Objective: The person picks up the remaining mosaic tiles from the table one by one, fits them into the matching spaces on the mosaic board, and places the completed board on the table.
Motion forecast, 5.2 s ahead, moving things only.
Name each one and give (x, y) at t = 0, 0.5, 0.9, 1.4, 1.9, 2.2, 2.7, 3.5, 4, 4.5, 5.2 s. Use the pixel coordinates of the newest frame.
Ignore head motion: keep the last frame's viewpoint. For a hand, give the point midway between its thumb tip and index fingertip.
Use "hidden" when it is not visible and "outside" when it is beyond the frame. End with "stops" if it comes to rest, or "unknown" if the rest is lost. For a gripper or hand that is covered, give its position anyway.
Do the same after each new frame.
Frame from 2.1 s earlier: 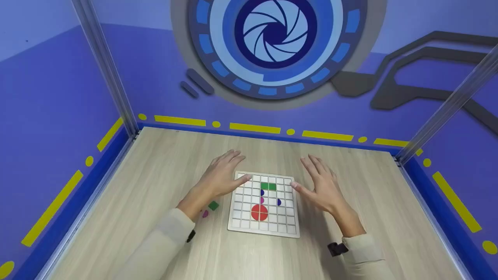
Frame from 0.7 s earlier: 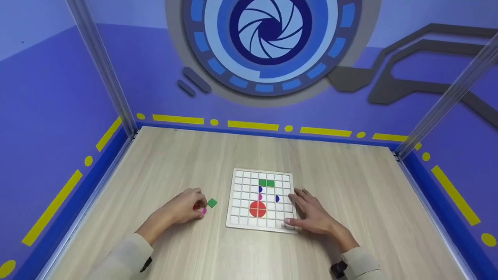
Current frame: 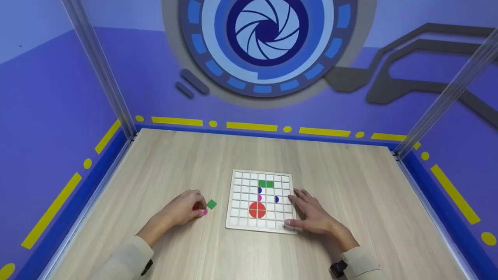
pink semicircle tile: (204, 212) (204, 212) (205, 211) (205, 211) (206, 211) (207, 210) (209, 210) (220, 205) (255, 194) (275, 187) (276, 192)
left hand: (208, 213) (210, 212) (210, 213) (209, 213) (208, 210) (210, 212) (212, 212) (225, 206) (259, 196) (278, 187) (281, 192)

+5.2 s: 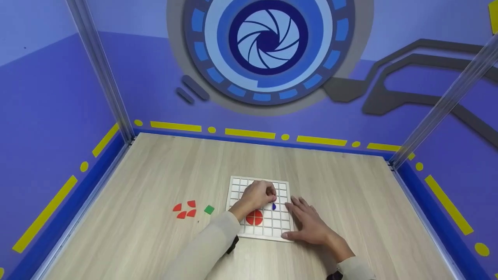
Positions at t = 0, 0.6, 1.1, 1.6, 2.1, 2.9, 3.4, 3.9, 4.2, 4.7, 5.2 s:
green square tile: (209, 210) (209, 210) (209, 210) (209, 210) (209, 210) (210, 209) (211, 208) (216, 203) (230, 195) (247, 186) (258, 184)
left hand: (278, 199) (276, 200) (260, 194) (225, 193) (213, 206) (214, 209) (215, 210) (220, 202) (232, 193) (249, 186) (259, 184)

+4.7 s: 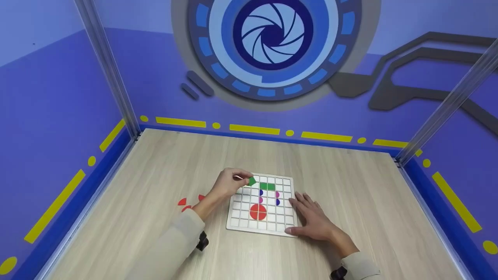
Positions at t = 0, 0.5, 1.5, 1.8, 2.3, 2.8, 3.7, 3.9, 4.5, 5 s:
green square tile: (251, 181) (262, 179) (278, 180) (279, 183) (279, 186) stops
left hand: (253, 181) (263, 179) (280, 180) (281, 183) (281, 184) (282, 185) (230, 186) (215, 190) (205, 197) (205, 200)

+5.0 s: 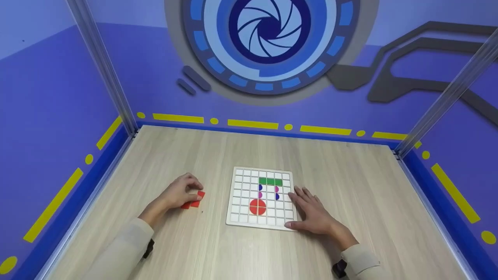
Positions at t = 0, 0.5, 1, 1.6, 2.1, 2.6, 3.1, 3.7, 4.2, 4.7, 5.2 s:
red quarter-circle tile: (201, 194) (201, 194) (206, 189) (248, 186) (264, 191) (272, 199) (271, 204) stops
left hand: (205, 196) (205, 196) (212, 192) (252, 186) (269, 189) (276, 197) (277, 201) (274, 200) (241, 191) (209, 198) (198, 206)

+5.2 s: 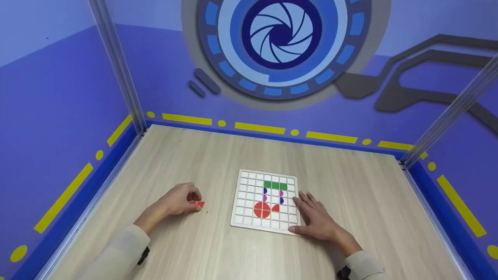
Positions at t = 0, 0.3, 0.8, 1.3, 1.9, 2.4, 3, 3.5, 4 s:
red quarter-circle tile: (200, 205) (201, 204) (201, 204) (213, 199) (244, 197) (264, 198) (281, 200) (284, 206) (284, 210)
left hand: (204, 206) (204, 206) (205, 206) (218, 202) (248, 198) (268, 199) (284, 199) (287, 205) (286, 209)

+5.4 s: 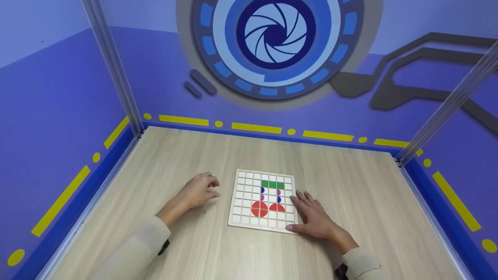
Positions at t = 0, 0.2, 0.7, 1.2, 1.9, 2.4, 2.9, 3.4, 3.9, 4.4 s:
left hand: (222, 192) (206, 193) (189, 199) (190, 200) (199, 201) stops

